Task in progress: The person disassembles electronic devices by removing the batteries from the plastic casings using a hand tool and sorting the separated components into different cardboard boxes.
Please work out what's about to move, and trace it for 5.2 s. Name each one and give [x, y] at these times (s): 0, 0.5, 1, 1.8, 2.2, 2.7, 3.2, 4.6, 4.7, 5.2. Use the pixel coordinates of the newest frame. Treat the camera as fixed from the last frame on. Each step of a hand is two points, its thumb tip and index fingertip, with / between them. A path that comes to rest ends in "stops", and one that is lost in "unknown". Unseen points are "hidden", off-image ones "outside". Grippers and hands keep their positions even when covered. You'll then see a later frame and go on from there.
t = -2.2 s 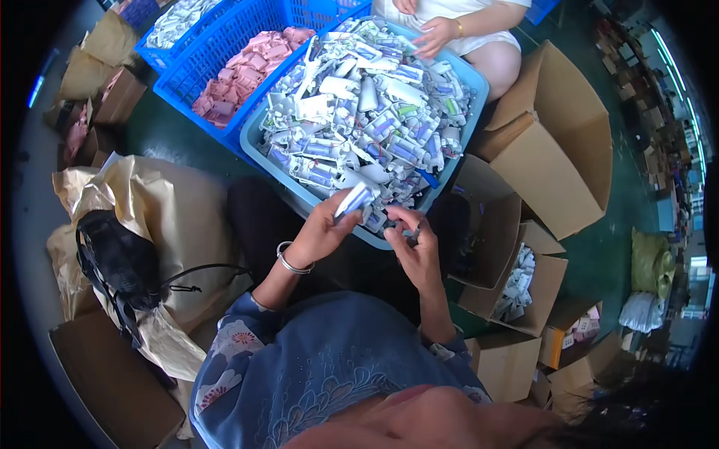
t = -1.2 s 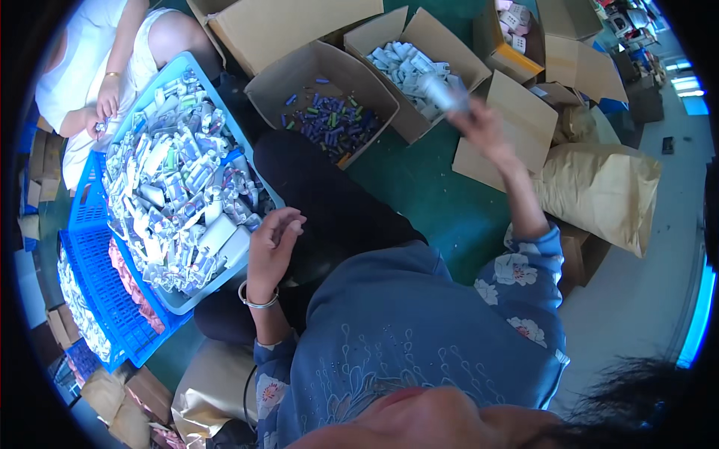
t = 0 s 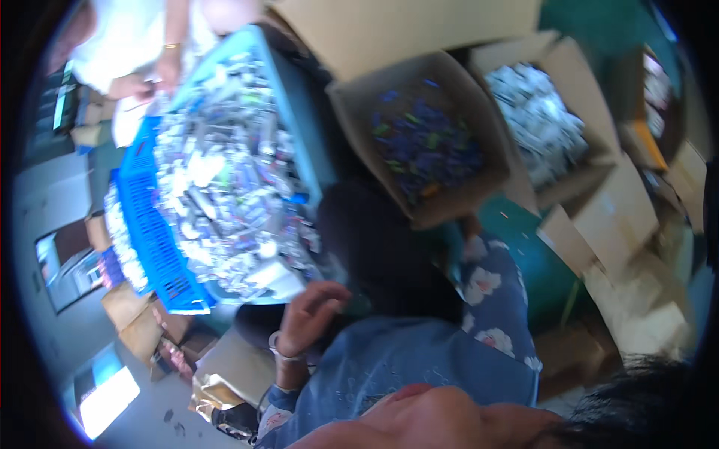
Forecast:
dark-handled screwdriver: hidden hidden hidden [295, 307] [288, 306] [309, 294] [302, 285] [434, 261] [455, 191] [449, 125]
white plastic casing: hidden hidden [412, 231] [276, 300] [278, 311] [281, 309] [291, 294] [251, 313] [267, 303] [340, 305]
purple cylindrical battery: hidden hidden hidden [266, 309] [268, 320] [276, 315] hidden [396, 246] [417, 199] hidden
left hand: [336, 303]/[342, 294] [329, 295]/[336, 280] [306, 291]/[360, 287] [270, 316]/[268, 298] [268, 328]/[279, 313] [262, 311]/[278, 305] [288, 307]/[273, 294] [234, 312]/[255, 298] [245, 300]/[271, 289] [312, 298]/[347, 307]
right hand: [456, 221]/[460, 217] [479, 252]/[482, 248] [405, 257]/[408, 245] [303, 316]/[297, 301] [295, 311]/[295, 304] [307, 304]/[314, 295] [300, 294]/[294, 280] [409, 254]/[404, 244] [422, 211]/[426, 192] [346, 309]/[346, 289]

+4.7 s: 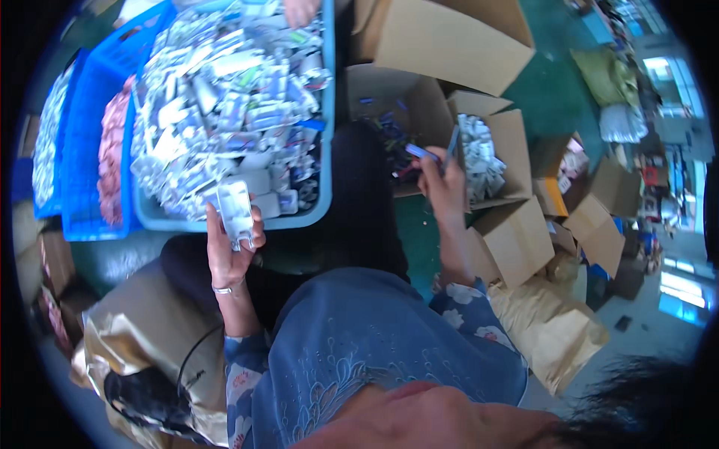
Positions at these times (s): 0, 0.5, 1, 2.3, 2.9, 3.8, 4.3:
dark-handled screwdriver: [449, 152] [463, 111] [474, 73] hidden hidden hidden [283, 220]
white plastic casing: [236, 212] [322, 229] [446, 25] hidden hidden hidden hidden
white plastic casing: [239, 64] [239, 64] [239, 64] [257, 79] [489, 167] hidden hidden
white plastic casing: hidden hidden hidden hidden hidden [233, 126] [255, 214]
left hand: [209, 202]/[249, 195] [311, 205]/[334, 227] [264, 212]/[280, 211] [271, 226]/[283, 222] [263, 218]/[274, 216] [272, 210]/[284, 210] [233, 208]/[266, 196]
right hand: [424, 158]/[424, 150] [345, 221]/[337, 210] [466, 39]/[461, 49] [272, 94]/[279, 61] [495, 168]/[503, 171] [249, 129]/[254, 120] [287, 206]/[255, 206]

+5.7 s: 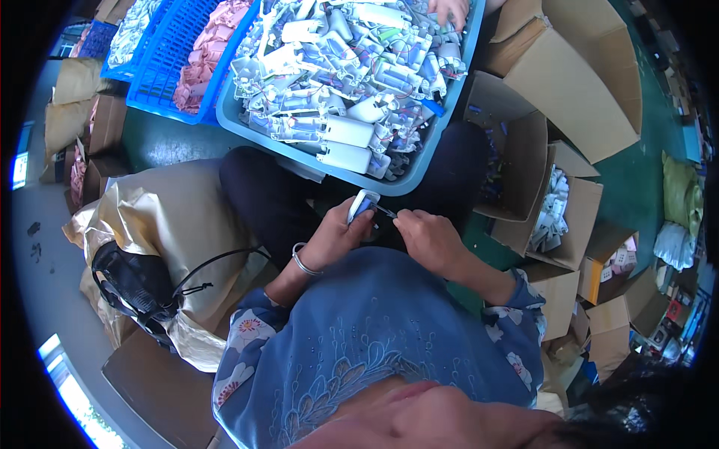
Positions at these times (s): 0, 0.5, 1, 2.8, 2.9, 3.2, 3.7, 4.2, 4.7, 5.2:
dark-handled screwdriver: [389, 213] [396, 241] [400, 187] [408, 229] [408, 232] [400, 194] [404, 216] [410, 230] [419, 225] [510, 203]
white plastic casing: [362, 208] [366, 239] [371, 183] [385, 187] [386, 190] [376, 176] [379, 190] [388, 201] [381, 201] [333, 170]
purple cylindrical battery: [364, 208] [363, 242] hidden hidden hidden hidden [386, 213] [394, 225] [401, 226] [496, 191]
left hand: [370, 215]/[375, 216] [372, 249]/[383, 250] [370, 191]/[385, 172] [392, 198]/[381, 172] [392, 202]/[381, 174] [385, 186]/[381, 165] [364, 177]/[396, 200] [387, 187]/[386, 207] [374, 175]/[392, 208] [324, 149]/[349, 167]
right hand: [399, 223]/[408, 223] [404, 249]/[412, 245] [383, 187]/[391, 175] [387, 202]/[387, 223] [387, 203]/[386, 224] [386, 200]/[386, 223] [387, 228]/[394, 236] [396, 240]/[406, 246] [407, 243]/[414, 246] [496, 204]/[481, 211]

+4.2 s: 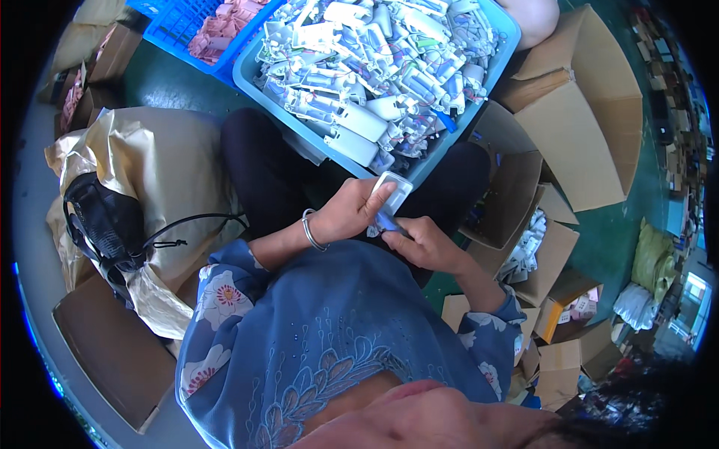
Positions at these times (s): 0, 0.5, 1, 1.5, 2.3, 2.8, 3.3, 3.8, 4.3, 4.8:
dark-handled screwdriver: [402, 230] [412, 228] [499, 227] [506, 205] [580, 143] [588, 154] [601, 175] [630, 232] [366, 172] [398, 161]
white plastic casing: [389, 198] [382, 195] [342, 154] [387, 161] [610, 97] hidden hidden hidden hidden hidden
purple cylindrical battery: [388, 222] [394, 225] [488, 213] hidden hidden hidden hidden hidden hidden hidden
white plastic casing: [362, 121] [362, 121] [362, 121] [362, 121] [362, 121] [362, 121] [362, 121] [362, 121] [362, 121] [350, 137]
left hand: [393, 183]/[383, 203] [383, 168]/[389, 205] [340, 131]/[357, 155] [368, 121]/[403, 159] [376, 158]/[381, 169] [376, 160]/[375, 171] [372, 162]/[373, 175] [388, 162]/[389, 176] [377, 159]/[379, 174] [385, 165]/[390, 174]
right hand: [387, 236]/[393, 245] [398, 242]/[402, 247] [487, 224]/[470, 228] [490, 199]/[492, 194] [592, 118]/[589, 120] [444, 161]/[454, 129] [513, 222]/[554, 165] [639, 260]/[683, 196] [392, 212]/[396, 157] [362, 128]/[372, 102]

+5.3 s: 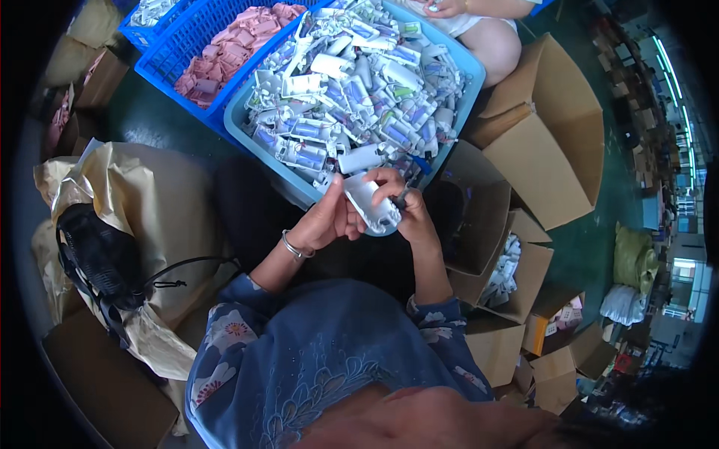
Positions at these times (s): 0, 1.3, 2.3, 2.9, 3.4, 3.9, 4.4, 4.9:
dark-handled screwdriver: [402, 196] [476, 269] [392, 226] [373, 239] [366, 222] [381, 244] [418, 249] [475, 279]
white plastic casing: hidden [339, 194] [372, 193] [351, 201] [338, 208] [331, 205] [241, 154] [316, 201]
purple cylindrical battery: hidden hidden hidden hidden hidden hidden [404, 272] [470, 249]
left hand: [342, 178]/[373, 198] [333, 203]/[331, 185] [350, 197]/[365, 187] [338, 196]/[332, 182] [331, 183]/[357, 191] [333, 180]/[349, 193] [223, 130]/[251, 132] [317, 166]/[338, 186]
right hand: [376, 208]/[373, 199] [491, 248]/[485, 240] [379, 213]/[370, 205] [365, 224]/[356, 217] [349, 238]/[358, 205] [371, 247]/[367, 243] [405, 263]/[398, 264] [484, 257]/[480, 253]

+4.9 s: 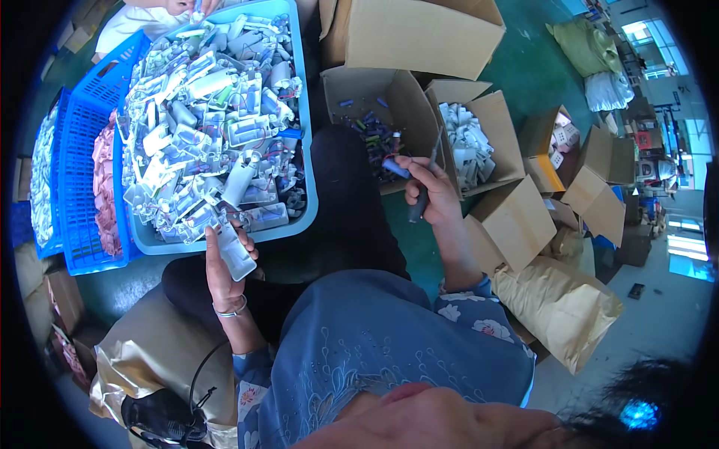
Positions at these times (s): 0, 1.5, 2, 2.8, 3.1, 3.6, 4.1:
dark-handled screwdriver: [424, 191] [390, 48] [317, 169] [304, 198] [289, 150] [264, 203] [272, 208]
white plastic casing: [234, 249] outside hidden hidden hidden hidden hidden
white plastic casing with battery: [238, 182] [238, 182] [219, 188] [250, 192] [250, 168] [232, 225] [239, 226]
left hand: [205, 228]/[235, 224] [239, 213]/[236, 207] [248, 186]/[234, 169] [259, 207]/[226, 180] [242, 199]/[195, 173] [229, 220]/[244, 209] [243, 222]/[256, 226]
right hand: [416, 164]/[408, 163] [376, 14]/[364, 21] [304, 160]/[292, 155] [282, 174]/[270, 171] [270, 157]/[266, 142] [277, 208]/[261, 194] [283, 215]/[279, 208]

